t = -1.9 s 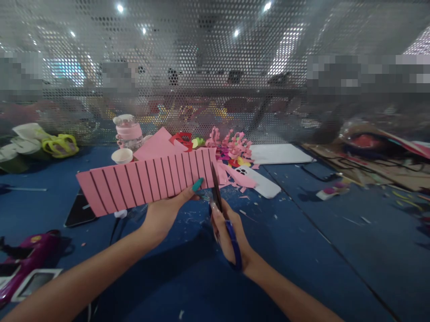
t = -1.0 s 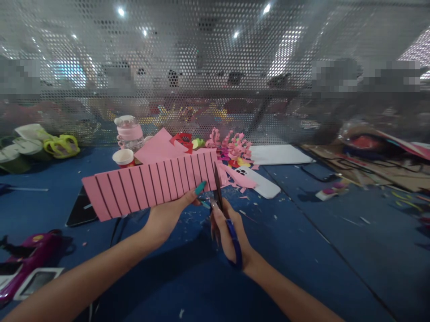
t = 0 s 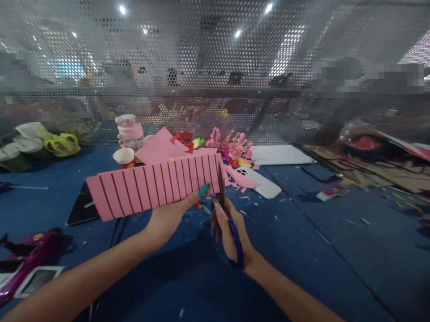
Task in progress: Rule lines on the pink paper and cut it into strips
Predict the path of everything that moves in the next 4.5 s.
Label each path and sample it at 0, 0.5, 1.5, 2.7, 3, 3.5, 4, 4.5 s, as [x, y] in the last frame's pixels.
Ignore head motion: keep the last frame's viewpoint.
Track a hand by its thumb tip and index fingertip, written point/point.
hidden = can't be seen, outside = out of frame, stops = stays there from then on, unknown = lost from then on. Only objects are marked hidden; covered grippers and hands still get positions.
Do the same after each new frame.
left hand: [201, 187]/[197, 205] [201, 188]/[198, 207] [203, 191]/[199, 208] [191, 183]/[187, 178] [195, 182]/[193, 181] [190, 185]/[191, 184] stops
right hand: [214, 203]/[214, 215] [215, 201]/[214, 212] [216, 200]/[215, 213] [212, 199]/[213, 206] [214, 200]/[213, 206] stops

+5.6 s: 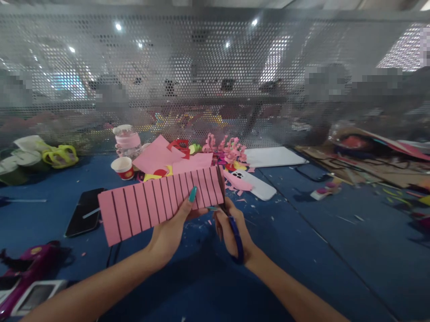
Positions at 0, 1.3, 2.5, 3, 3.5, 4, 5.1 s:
folded pink paper with ruled lines: [165, 199] [167, 201] [141, 177] [145, 179] [147, 181] [150, 182] [146, 185]
blue-handled scissors: [225, 209] [227, 212] [220, 205] [218, 214] stops
left hand: [191, 193]/[189, 188] [200, 195]/[195, 194] [175, 171]/[174, 167] [179, 176]/[181, 173] [181, 180]/[182, 178] [192, 185]/[187, 187] [192, 189]/[182, 192]
right hand: [214, 206]/[214, 212] [214, 207]/[212, 212] [216, 200]/[207, 214] [209, 212]/[207, 227] stops

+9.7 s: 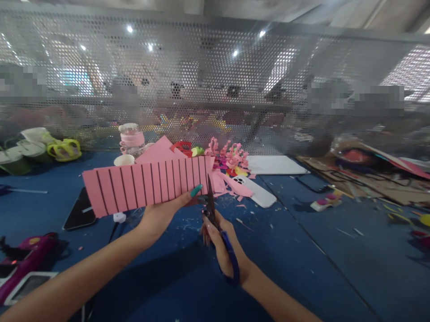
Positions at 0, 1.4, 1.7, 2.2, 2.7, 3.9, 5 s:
folded pink paper with ruled lines: [149, 184] [178, 189] [178, 191] [166, 206] [160, 208] [154, 216] [130, 209]
blue-handled scissors: [212, 216] [241, 209] [242, 208] [228, 217] [221, 222] [226, 224] [202, 226]
left hand: [198, 189]/[194, 187] [193, 190]/[190, 220] [198, 198]/[197, 224] [203, 211]/[201, 231] [199, 214]/[192, 235] [194, 212]/[195, 227] [181, 194]/[187, 199]
right hand: [205, 218]/[204, 229] [217, 202]/[221, 220] [218, 201]/[222, 221] [206, 212]/[213, 232] [200, 215]/[207, 232] [200, 215]/[209, 235] [193, 232]/[195, 241]

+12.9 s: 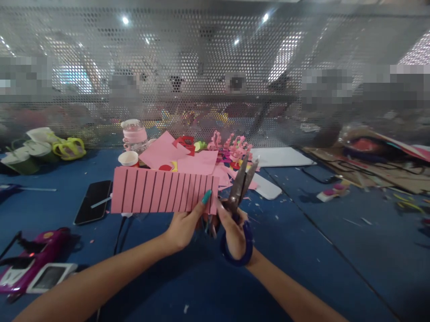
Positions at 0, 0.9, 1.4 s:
folded pink paper with ruled lines: [165, 191] [158, 182] [149, 169]
blue-handled scissors: [233, 206] [231, 202] [217, 203]
left hand: [210, 196]/[204, 221] [193, 181]/[194, 201] [190, 175]/[189, 194]
right hand: [215, 201]/[214, 214] [220, 194]/[215, 209] [207, 197]/[201, 216]

